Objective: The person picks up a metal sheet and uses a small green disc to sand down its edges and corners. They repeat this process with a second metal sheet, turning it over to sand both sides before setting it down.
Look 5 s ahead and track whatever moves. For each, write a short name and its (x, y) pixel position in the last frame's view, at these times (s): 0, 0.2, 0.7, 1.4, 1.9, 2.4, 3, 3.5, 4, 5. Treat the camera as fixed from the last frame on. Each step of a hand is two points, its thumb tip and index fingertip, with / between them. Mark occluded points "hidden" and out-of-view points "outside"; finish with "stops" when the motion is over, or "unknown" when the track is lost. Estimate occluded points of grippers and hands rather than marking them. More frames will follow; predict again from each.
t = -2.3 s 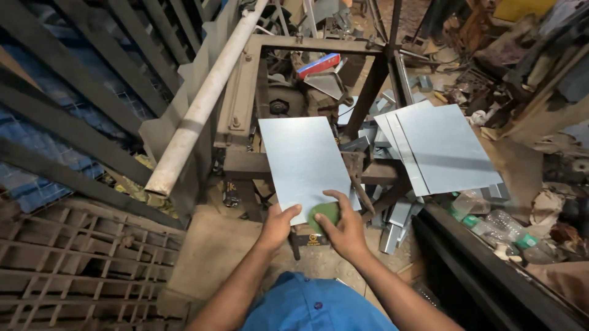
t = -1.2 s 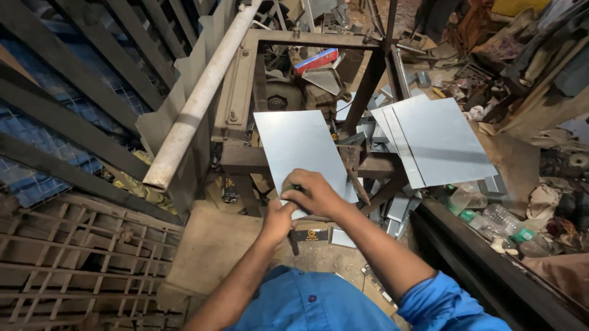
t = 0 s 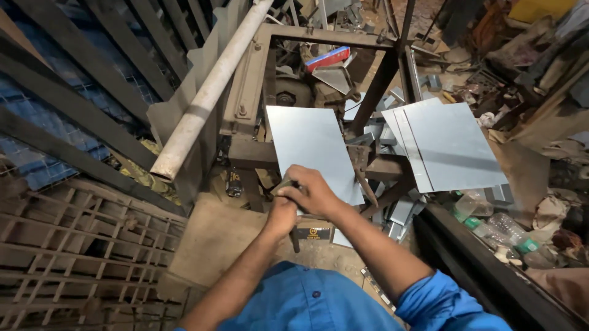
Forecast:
small green disc: (287, 186) (310, 184) (302, 184) (308, 184) (295, 186) (296, 188) (324, 198) (314, 187) (317, 208) (347, 235)
right hand: (283, 192)/(292, 183) (297, 189)/(302, 184) (292, 191)/(296, 185) (296, 190)/(301, 185) (287, 194)/(293, 187) (288, 198)/(295, 191) (319, 199)/(324, 183) (310, 186)/(315, 171) (313, 207)/(317, 193) (347, 230)/(350, 218)

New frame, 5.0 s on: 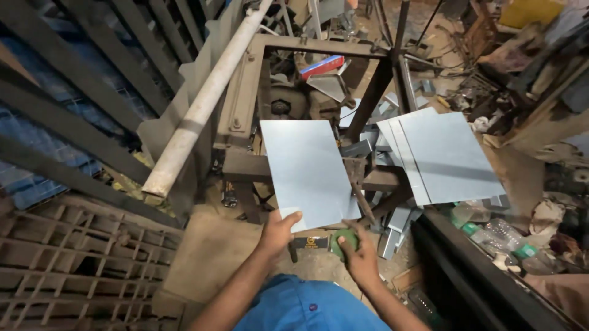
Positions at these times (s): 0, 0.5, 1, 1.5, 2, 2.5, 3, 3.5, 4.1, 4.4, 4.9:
rectangular metal sheet: (308, 172) (305, 172) (303, 182) (275, 192) (280, 210) (279, 162) (323, 161) (322, 158) stops
small green disc: (344, 243) hidden hidden hidden hidden (310, 209) hidden hidden hidden (330, 216) (298, 175)
small rectangular metal piece: (292, 218) (293, 221) (273, 225) (199, 204) (210, 220) (239, 206) (264, 194) (274, 197) (287, 200) (294, 202) (288, 196)
left hand: (300, 213)/(305, 212) (302, 214)/(307, 216) (281, 219)/(288, 222) (194, 200)/(210, 194) (227, 215)/(234, 208) (249, 190)/(252, 185) (255, 181)/(271, 188) (289, 179)/(296, 193) (292, 186)/(300, 188) stops
right hand: (344, 238)/(347, 225) (330, 212)/(316, 212) (328, 217)/(316, 213) (332, 201)/(319, 200) (337, 194)/(321, 196) (327, 210)/(307, 198) (331, 184)/(318, 181) (329, 181)/(317, 177) (330, 186)/(317, 185) (317, 219)/(326, 212) (297, 210)/(291, 168)

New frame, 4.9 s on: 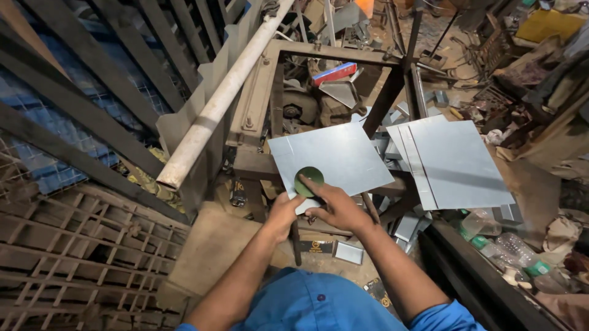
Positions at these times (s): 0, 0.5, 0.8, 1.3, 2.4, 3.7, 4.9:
small green disc: (309, 181) (311, 179) (311, 180) (310, 179) (307, 182) (305, 182) (297, 171)
right hand: (306, 215)/(302, 174) (308, 214)/(306, 172) (307, 215)/(306, 171) (307, 214)/(305, 171) (305, 215)/(301, 173) (304, 217)/(301, 174) (301, 171)/(295, 159)

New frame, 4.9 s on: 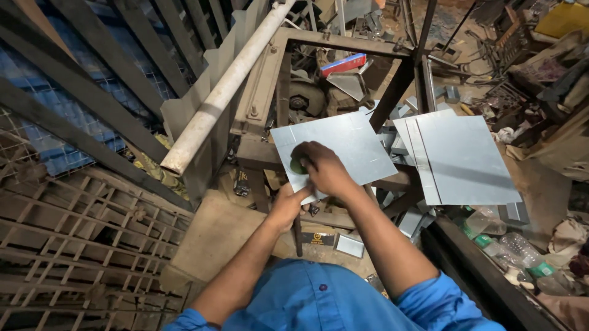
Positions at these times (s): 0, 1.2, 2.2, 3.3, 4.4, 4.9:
small green disc: (301, 160) (291, 168) (296, 169) (311, 148) (317, 221) (301, 159)
right hand: (305, 160)/(300, 148) (294, 159)/(288, 150) (296, 157)/(290, 149) (311, 146)/(308, 129) (314, 220)/(322, 212) (307, 158)/(302, 144)

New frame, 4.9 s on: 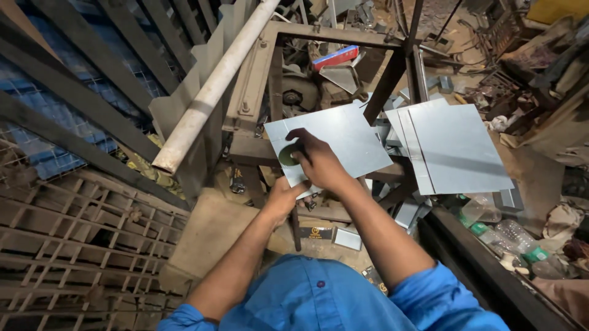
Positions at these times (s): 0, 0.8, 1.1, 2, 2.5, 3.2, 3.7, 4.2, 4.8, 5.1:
small green disc: (292, 154) (308, 150) (311, 216) (323, 184) (321, 185) (318, 174) (322, 181) (313, 167) (319, 188) (319, 189)
right hand: (298, 153)/(292, 140) (306, 152)/(307, 130) (308, 214)/(308, 205) (321, 181)/(323, 165) (317, 190)/(321, 169) (314, 180)/(318, 160) (317, 183)/(321, 162) (313, 175)/(316, 157) (315, 186)/(318, 168) (315, 189)/(317, 170)

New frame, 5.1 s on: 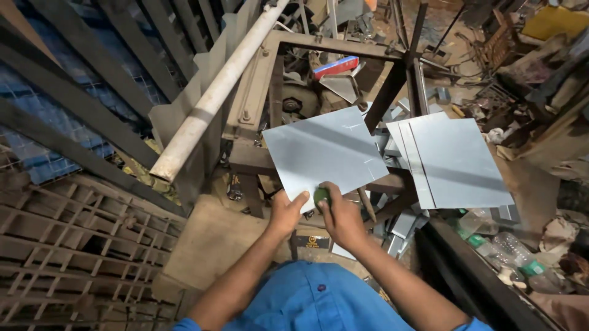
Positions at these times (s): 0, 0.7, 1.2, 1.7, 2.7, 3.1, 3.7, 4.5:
small green disc: (323, 198) (321, 198) (313, 177) (316, 188) (325, 198) (324, 196) (316, 184) (317, 183)
right hand: (318, 198)/(321, 179) (319, 199)/(321, 180) (311, 186)/(315, 168) (315, 195)/(317, 176) (322, 198)/(324, 179) (320, 197)/(324, 180) (311, 185)/(313, 170) (313, 184)/(317, 169)

